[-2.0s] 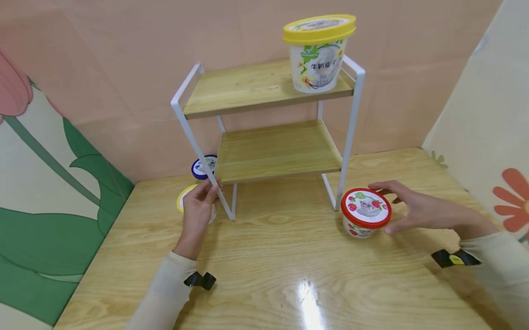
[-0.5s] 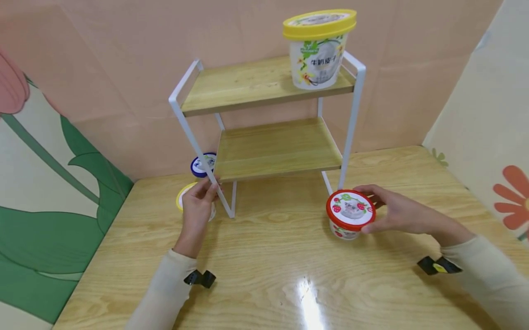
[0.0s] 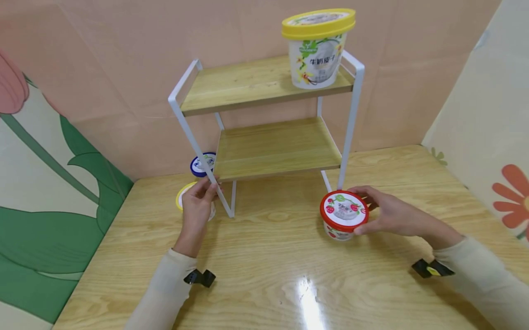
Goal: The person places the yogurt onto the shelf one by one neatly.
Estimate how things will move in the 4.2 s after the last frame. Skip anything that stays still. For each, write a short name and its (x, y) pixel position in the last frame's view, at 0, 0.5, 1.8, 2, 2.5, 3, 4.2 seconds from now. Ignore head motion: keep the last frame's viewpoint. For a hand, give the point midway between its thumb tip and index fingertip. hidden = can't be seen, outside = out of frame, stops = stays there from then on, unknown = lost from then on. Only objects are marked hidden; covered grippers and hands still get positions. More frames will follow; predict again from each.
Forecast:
red-lidded strawberry yogurt tub: (343, 215) (334, 217) (324, 217) (324, 218) (323, 217) (324, 212) (326, 173)
right hand: (360, 212) (351, 212) (340, 214) (340, 213) (338, 212) (340, 208) (342, 168)

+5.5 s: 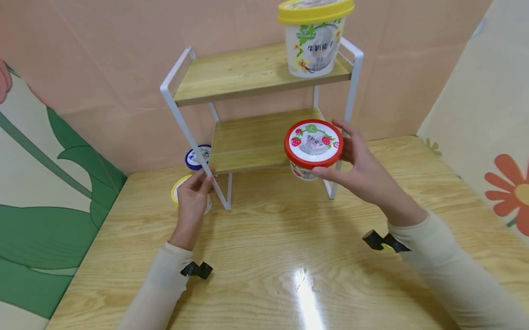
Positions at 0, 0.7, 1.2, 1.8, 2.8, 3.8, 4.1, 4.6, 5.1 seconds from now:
red-lidded strawberry yogurt tub: (312, 150) (308, 142) (305, 137) (304, 134) stops
left hand: (222, 172) (222, 172) (222, 172) (223, 172) (223, 173) (223, 173) (222, 174) (222, 173) (194, 168)
right hand: (332, 144) (330, 130) (327, 127) (322, 124) (330, 137) (348, 149) (346, 158) stops

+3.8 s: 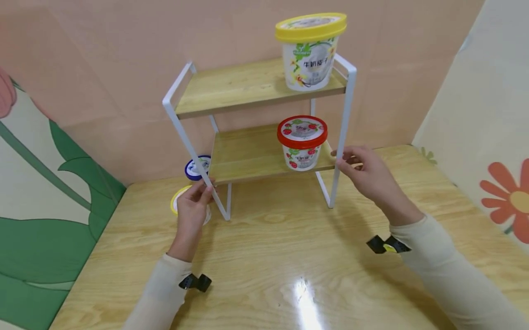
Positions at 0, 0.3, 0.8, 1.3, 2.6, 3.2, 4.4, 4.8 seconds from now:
yellow-lidded yogurt tub: (188, 205) (188, 205) (188, 205) (188, 205) (193, 206) (194, 212) (200, 225) (202, 226)
left hand: (222, 183) (221, 183) (222, 182) (194, 178) (201, 196) (204, 205) (202, 218) (206, 224)

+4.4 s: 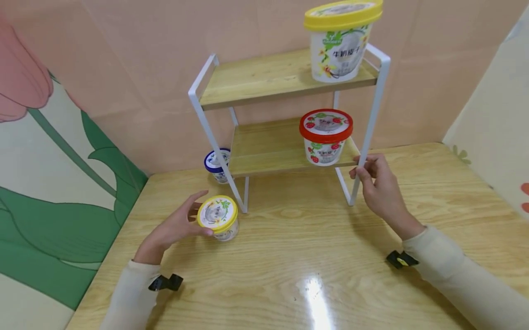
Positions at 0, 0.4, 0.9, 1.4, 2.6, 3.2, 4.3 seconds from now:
yellow-lidded yogurt tub: (219, 217) (221, 218) (228, 220) (235, 220) (252, 220) (269, 218) (272, 216)
left hand: (220, 211) (224, 216) (231, 217) (237, 217) (256, 217) (272, 216) (276, 215)

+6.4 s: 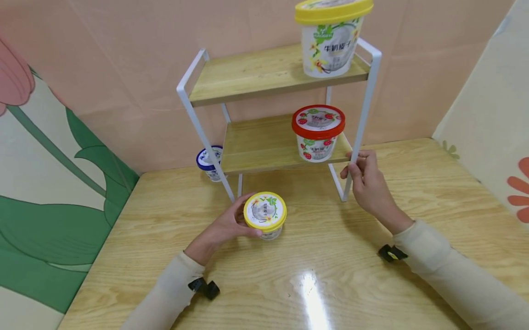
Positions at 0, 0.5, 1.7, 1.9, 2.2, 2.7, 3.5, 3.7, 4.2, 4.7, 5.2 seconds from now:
yellow-lidded yogurt tub: (265, 215) (265, 215) (253, 198) (252, 197) (247, 195) (235, 187) (222, 175) (219, 169) (217, 151) (211, 137) (212, 119)
left hand: (269, 212) (269, 212) (257, 195) (255, 194) (250, 190) (237, 184) (222, 169) (221, 161) (216, 142) (208, 123) (210, 102)

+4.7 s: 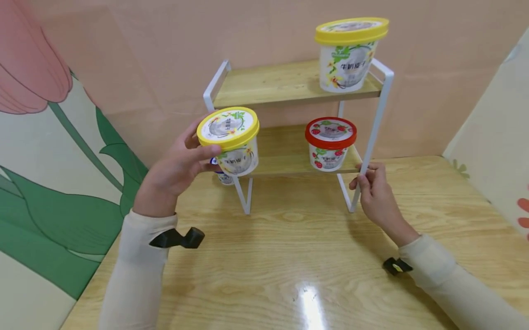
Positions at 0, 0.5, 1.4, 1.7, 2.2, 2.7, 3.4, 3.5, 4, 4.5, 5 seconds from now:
yellow-lidded yogurt tub: (231, 141) (234, 124) (250, 80) (254, 77) (258, 72) (263, 69) stops
left hand: (230, 128) (234, 109) (244, 63) (253, 56) (255, 50) (258, 48) (253, 50) (247, 54) (234, 132) (239, 170) (227, 172)

